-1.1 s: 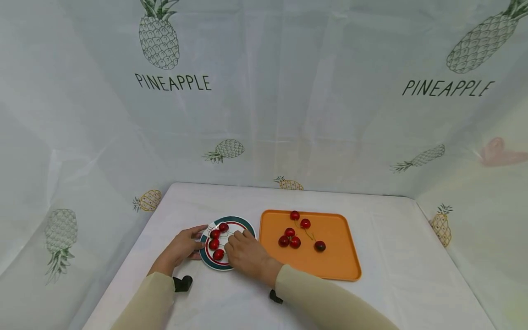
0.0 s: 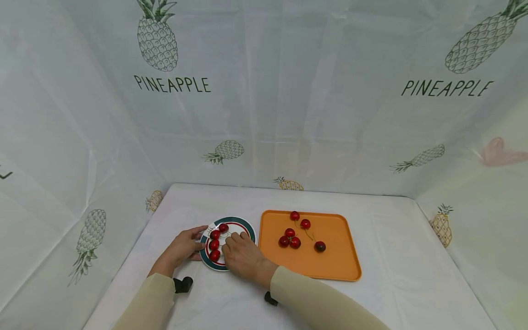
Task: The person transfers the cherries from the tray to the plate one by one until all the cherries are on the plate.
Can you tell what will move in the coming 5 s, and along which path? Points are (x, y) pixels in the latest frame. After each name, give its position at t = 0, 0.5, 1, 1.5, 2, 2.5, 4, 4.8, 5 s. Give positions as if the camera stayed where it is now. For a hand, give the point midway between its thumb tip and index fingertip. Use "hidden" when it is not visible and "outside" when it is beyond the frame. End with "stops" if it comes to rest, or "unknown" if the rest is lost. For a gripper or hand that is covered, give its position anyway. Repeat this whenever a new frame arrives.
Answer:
red cherry: (320, 247) (320, 247) (320, 247) (320, 247) (320, 247) (320, 247) (315, 245) (303, 241) (299, 239)
right hand: (228, 258) (240, 254) (288, 238) (320, 233) (323, 240) (336, 243) (336, 246) (323, 242) (318, 241)

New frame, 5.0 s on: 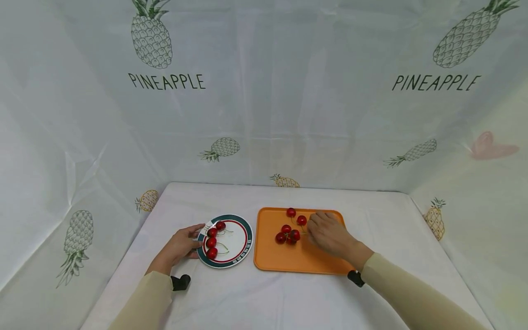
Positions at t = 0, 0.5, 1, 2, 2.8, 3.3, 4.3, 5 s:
red cherry: (295, 235) (283, 234) (268, 233) (236, 228) stops
right hand: (314, 236) (302, 235) (287, 233) (251, 234) (247, 231) (245, 230) (236, 230) (282, 227)

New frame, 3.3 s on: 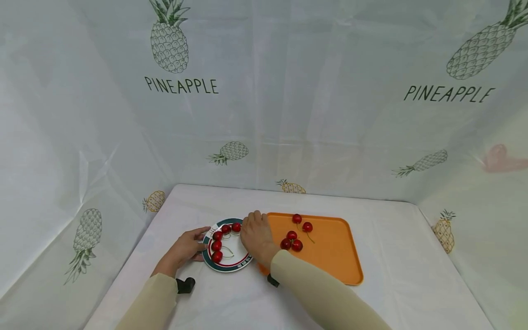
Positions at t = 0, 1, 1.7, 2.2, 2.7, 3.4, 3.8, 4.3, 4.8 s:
red cherry: (308, 227) (308, 227) (308, 227) (308, 227) (308, 227) (308, 227) (308, 227) (308, 225) (301, 217)
right hand: (251, 234) (243, 234) (288, 232) (318, 238) (319, 241) (321, 241) (321, 242) (322, 240) (316, 232)

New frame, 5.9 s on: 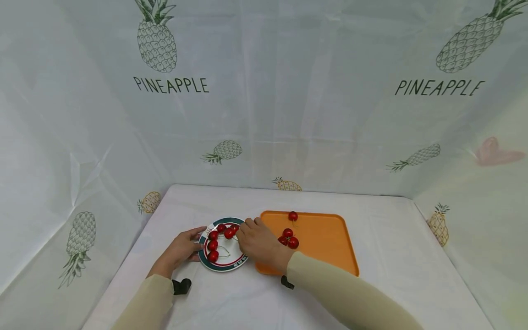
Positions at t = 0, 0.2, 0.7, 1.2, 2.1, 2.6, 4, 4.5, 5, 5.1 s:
red cherry: (293, 216) (293, 216) (293, 216) (293, 216) (293, 216) (293, 216) (294, 216) (293, 213) (280, 214) (274, 216)
right hand: (244, 244) (239, 246) (236, 247) (236, 247) (272, 224) (305, 223) (308, 228) (305, 225) (295, 227) (289, 229)

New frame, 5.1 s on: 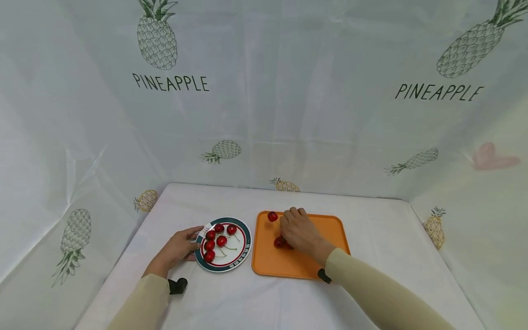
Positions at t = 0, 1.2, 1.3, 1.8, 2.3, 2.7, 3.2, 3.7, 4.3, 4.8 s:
red cherry: (272, 216) (231, 235) stops
right hand: (287, 229) (243, 249) (243, 250) (240, 248) (243, 243) (252, 242) (269, 237) (291, 247) (295, 246) (295, 246)

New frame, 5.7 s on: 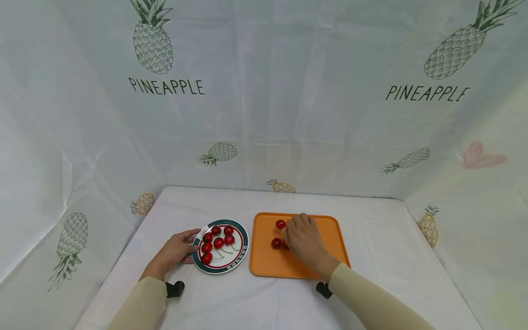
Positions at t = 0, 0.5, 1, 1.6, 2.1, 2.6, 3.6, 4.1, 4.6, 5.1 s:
red cherry: (280, 224) (261, 227) (233, 243) (223, 260) (218, 261) stops
right hand: (290, 234) (274, 234) (246, 248) (236, 259) (235, 257) (234, 255) (276, 234) (298, 232) (296, 237) (295, 238)

